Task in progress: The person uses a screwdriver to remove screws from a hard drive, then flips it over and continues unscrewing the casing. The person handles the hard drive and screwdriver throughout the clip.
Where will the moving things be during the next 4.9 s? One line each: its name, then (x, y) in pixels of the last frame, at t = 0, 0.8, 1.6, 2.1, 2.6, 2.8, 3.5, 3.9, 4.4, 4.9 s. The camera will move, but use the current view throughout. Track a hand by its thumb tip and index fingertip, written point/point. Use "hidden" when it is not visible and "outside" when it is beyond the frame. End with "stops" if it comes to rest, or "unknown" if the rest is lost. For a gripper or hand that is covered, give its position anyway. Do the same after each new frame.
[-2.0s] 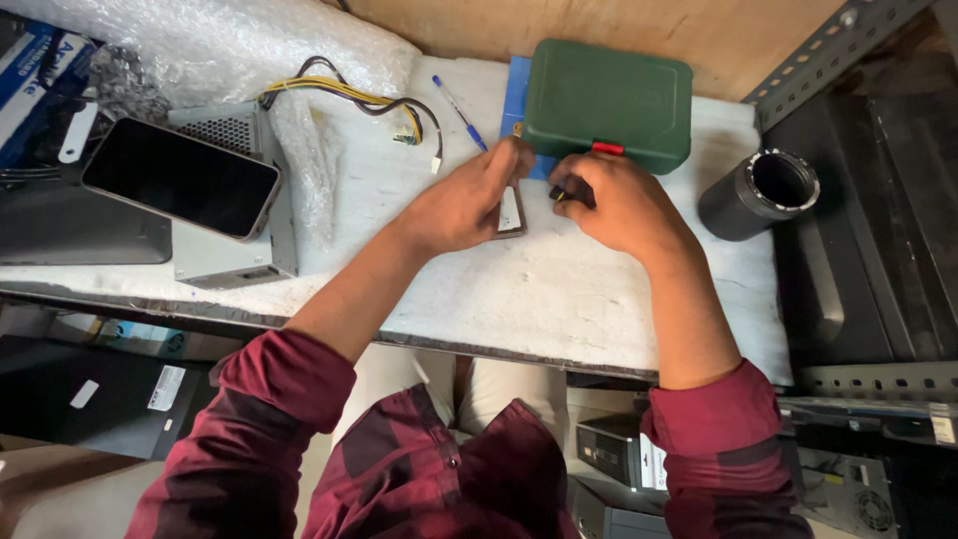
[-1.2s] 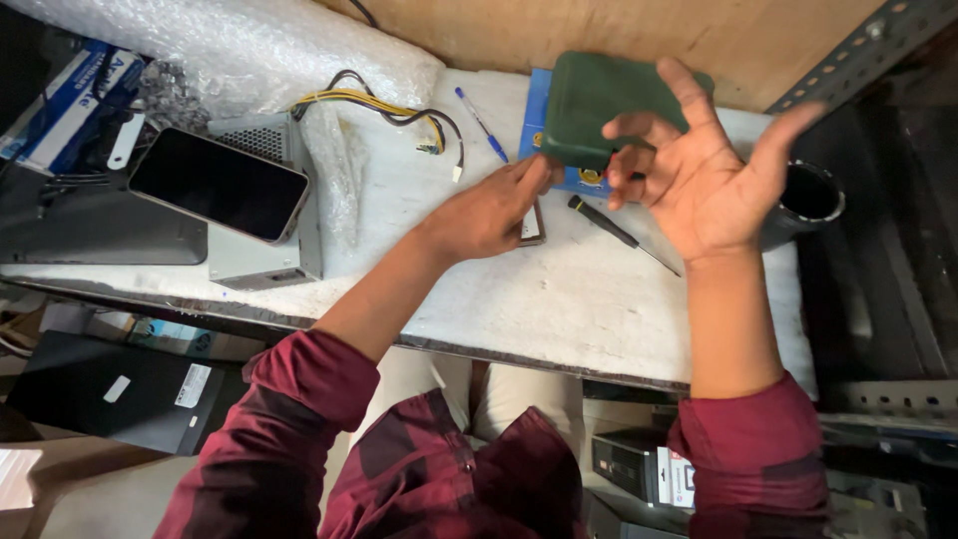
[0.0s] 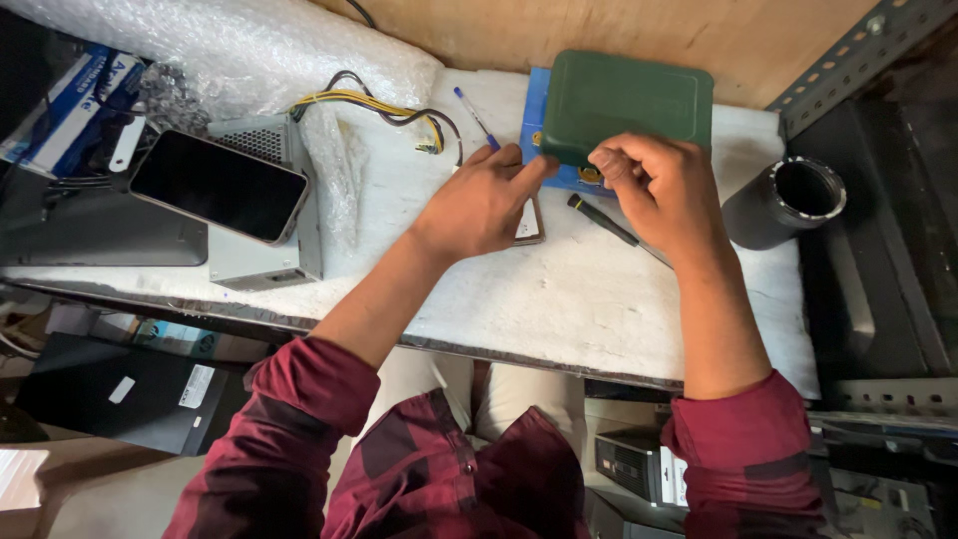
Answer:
small hard drive with white label: (527, 222) (527, 222) (527, 222) (527, 222) (520, 226) (521, 230) (519, 231) (518, 232) (506, 223) (510, 223)
black and yellow screwdriver: (620, 232) (620, 232) (620, 232) (630, 234) (623, 146) (611, 158) (605, 168) (588, 176) (585, 184) (558, 201)
left hand: (514, 204)/(549, 164) (519, 216)/(557, 156) (512, 213)/(549, 163) (538, 238)/(541, 169) (526, 270)/(538, 194) (522, 276)/(541, 194) (523, 275)/(545, 193) (528, 270)/(543, 209) (522, 263)/(538, 195) (526, 262)/(536, 178)
right hand: (594, 153)/(600, 152) (598, 151)/(598, 151) (635, 139)/(608, 128) (591, 229)/(617, 205) (609, 162)/(632, 122) (616, 155)/(662, 91) (607, 156)/(647, 136) (592, 160)/(626, 135) (587, 200)/(627, 182) (555, 216)/(551, 195)

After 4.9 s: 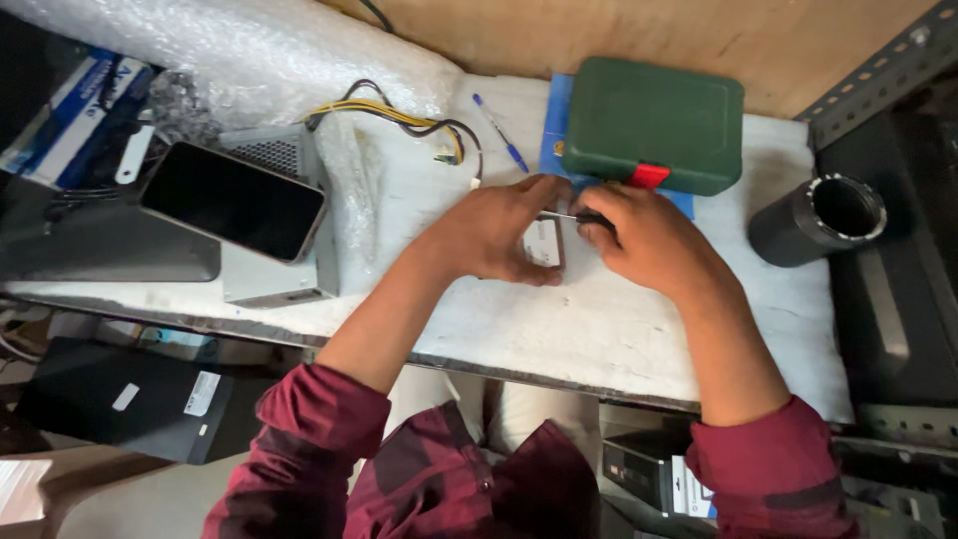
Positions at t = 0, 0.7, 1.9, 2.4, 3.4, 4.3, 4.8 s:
small hard drive with white label: (539, 241) (544, 226) (545, 223) (546, 221) (544, 225) (531, 234) (532, 236)
black and yellow screwdriver: (590, 220) (687, 230) (679, 233) (676, 230) (674, 236) (609, 244) (605, 248)
left hand: (553, 280)/(566, 195) (564, 259)/(557, 161) (560, 253)/(556, 196) (563, 254)/(560, 185) (562, 254)/(554, 191) (527, 269)/(564, 191) (530, 270)/(562, 192)
right hand: (583, 233)/(580, 212) (571, 206)/(592, 221) (574, 204)/(592, 220) (568, 206)/(587, 219) (570, 204)/(589, 221) (570, 256)/(601, 252) (572, 259)/(602, 254)

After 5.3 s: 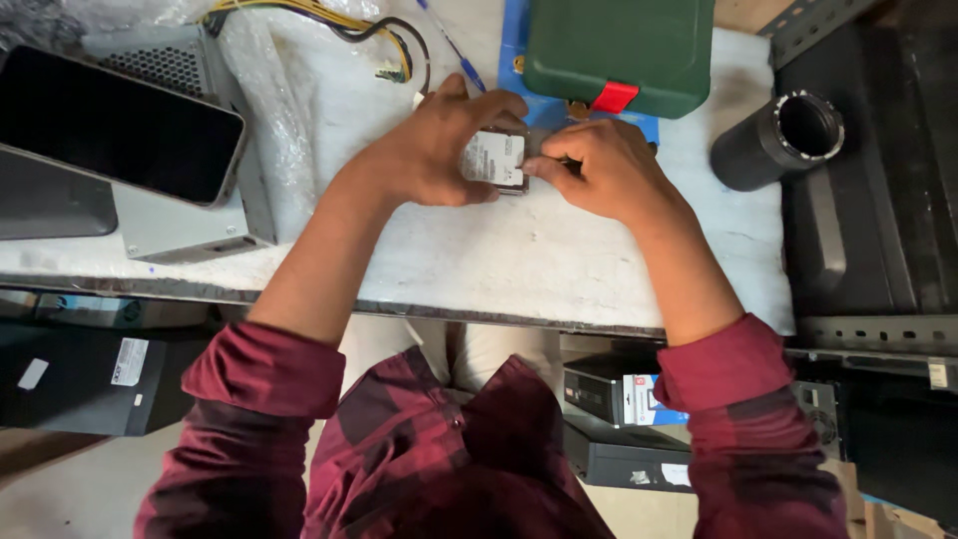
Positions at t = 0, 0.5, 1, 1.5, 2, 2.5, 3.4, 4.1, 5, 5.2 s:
small hard drive with white label: (491, 159) (482, 150) (480, 157) (476, 154) (473, 154) (473, 156) (479, 150) (503, 124) (523, 133) (522, 139)
black and yellow screwdriver: (570, 163) (597, 138) (610, 126) (585, 134) (543, 173) (552, 173) (561, 173) (579, 126) (607, 113) (601, 113)
left hand: (489, 201)/(520, 112) (443, 182)/(499, 101) (430, 188)/(472, 101) (440, 194)/(480, 122) (443, 172)/(453, 142) (448, 167)/(453, 138) (465, 174)/(462, 133) (476, 128)/(477, 130) (466, 185)/(506, 137) (465, 186)/(507, 136)
right hand: (530, 167)/(560, 170) (555, 134)/(565, 140) (570, 123)/(576, 129) (546, 138)/(552, 138) (489, 185)/(500, 175) (493, 181)/(509, 183) (501, 180)/(513, 181) (535, 112)/(558, 105) (568, 96)/(563, 125) (568, 94)/(561, 132)

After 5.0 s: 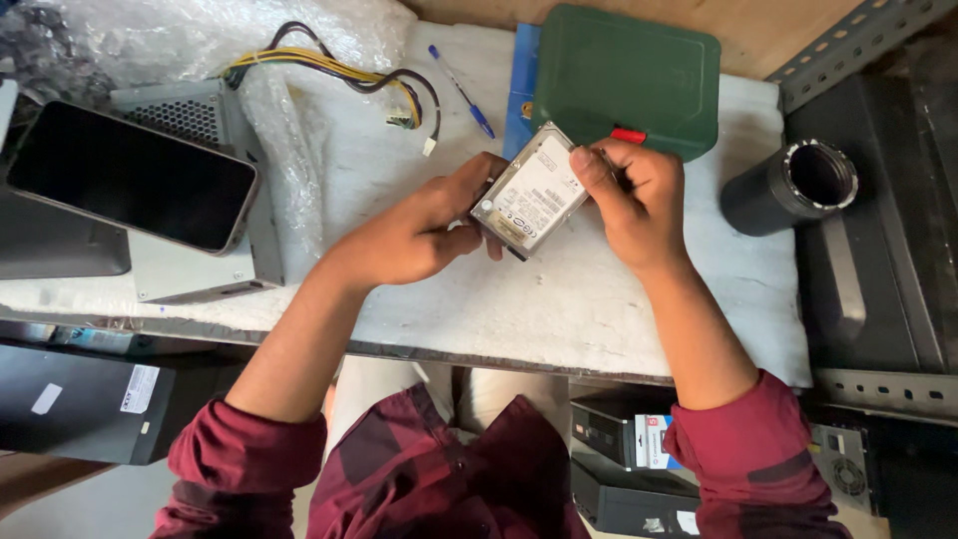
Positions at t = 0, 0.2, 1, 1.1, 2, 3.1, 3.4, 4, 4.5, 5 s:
small hard drive with white label: (533, 190) (532, 196) (489, 191) (492, 191) (498, 204) (495, 201) (502, 205) (505, 205) (492, 217) (495, 225)
black and yellow screwdriver: (618, 172) (613, 171) (579, 223) (583, 217) (590, 212) (579, 202) (579, 193) (591, 195) (608, 183) (600, 199)
left hand: (475, 241)/(516, 196) (474, 242)/(517, 194) (440, 161)/(470, 148) (440, 156)/(468, 142) (467, 191)/(467, 173) (507, 205)/(485, 133) (502, 221)/(501, 156) (496, 218)/(495, 157) (493, 232)/(474, 175) (495, 270)/(497, 187)
right hand: (579, 155)/(574, 180) (579, 153)/(571, 187) (530, 216)/(552, 234) (530, 210)/(561, 221) (529, 208)/(554, 209) (533, 198)/(552, 198) (543, 187)/(556, 196) (552, 190)/(550, 197) (568, 178)/(575, 179) (550, 207)/(564, 204)

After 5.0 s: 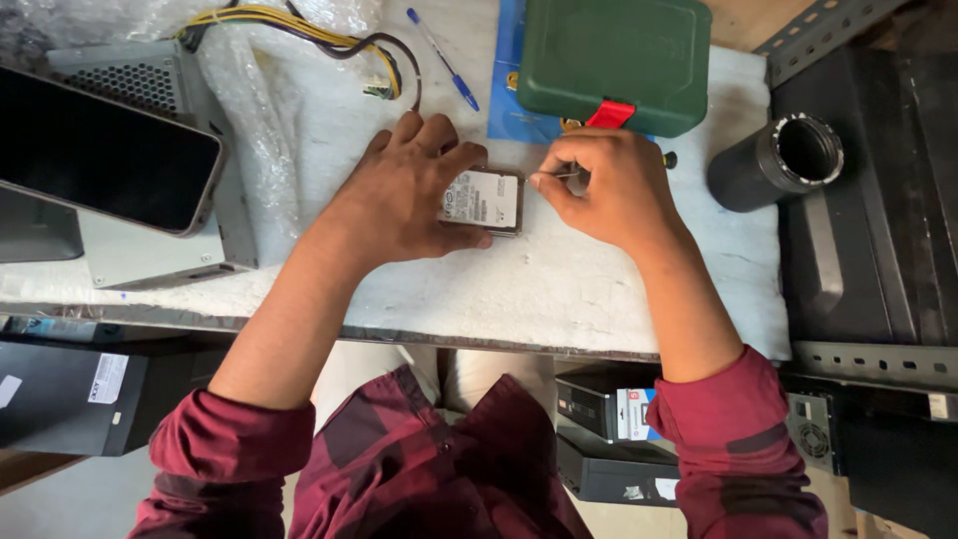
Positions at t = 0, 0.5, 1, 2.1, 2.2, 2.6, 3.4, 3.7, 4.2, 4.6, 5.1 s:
black and yellow screwdriver: (587, 171) (576, 195) (576, 199) (575, 215) (574, 215) (576, 214) (580, 201) (582, 196) stops
right hand: (535, 180)/(550, 176) (529, 223)/(541, 213) (529, 226)/(542, 216) (531, 220)/(553, 217) (530, 224)/(551, 219) (524, 223)/(546, 223) (521, 217)/(546, 217) (521, 217)/(542, 218) stops

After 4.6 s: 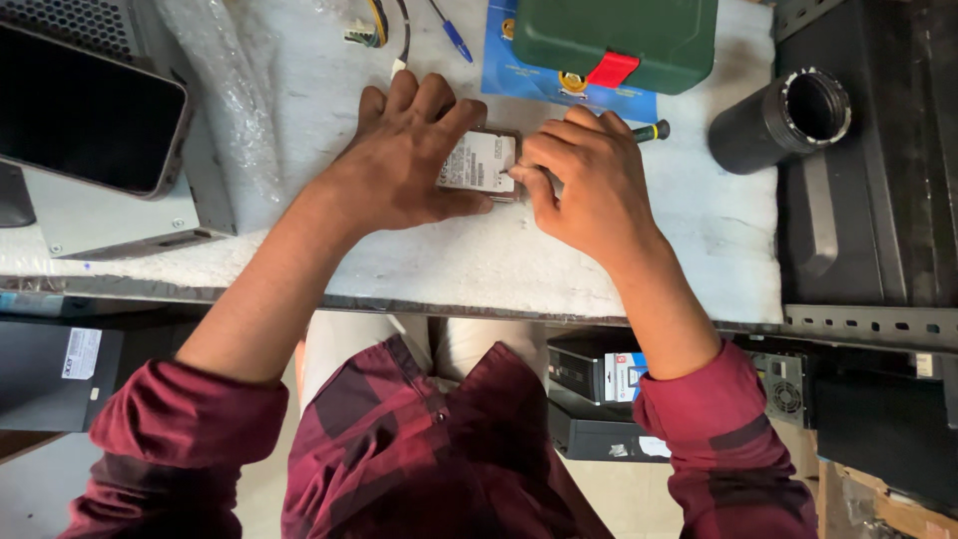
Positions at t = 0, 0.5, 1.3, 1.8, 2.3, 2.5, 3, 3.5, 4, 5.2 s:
small hard drive with white label: (474, 162) (476, 163) (473, 159) (473, 162) (478, 162) (477, 164) (478, 163) (478, 163) (477, 162) (493, 136)
black and yellow screwdriver: (585, 151) (586, 147) (584, 171) (584, 170) (595, 159) (589, 160) (588, 167) (586, 175) (584, 182) (583, 157)
left hand: (478, 213)/(479, 114) (479, 216)/(480, 117) (480, 210)/(476, 111) (480, 211)/(473, 113) (482, 214)/(474, 120) (483, 217)/(474, 118) (481, 214)/(476, 114) (484, 213)/(477, 114) (484, 213)/(477, 113) (505, 190)/(493, 78)
right hand: (523, 171)/(538, 173) (525, 173)/(538, 172) (516, 166)/(535, 171) (519, 172)/(538, 176) (528, 166)/(549, 171) (521, 173)/(540, 175) (523, 169)/(541, 174) (521, 167)/(540, 171) (521, 169)/(534, 171) (547, 155)/(555, 163)

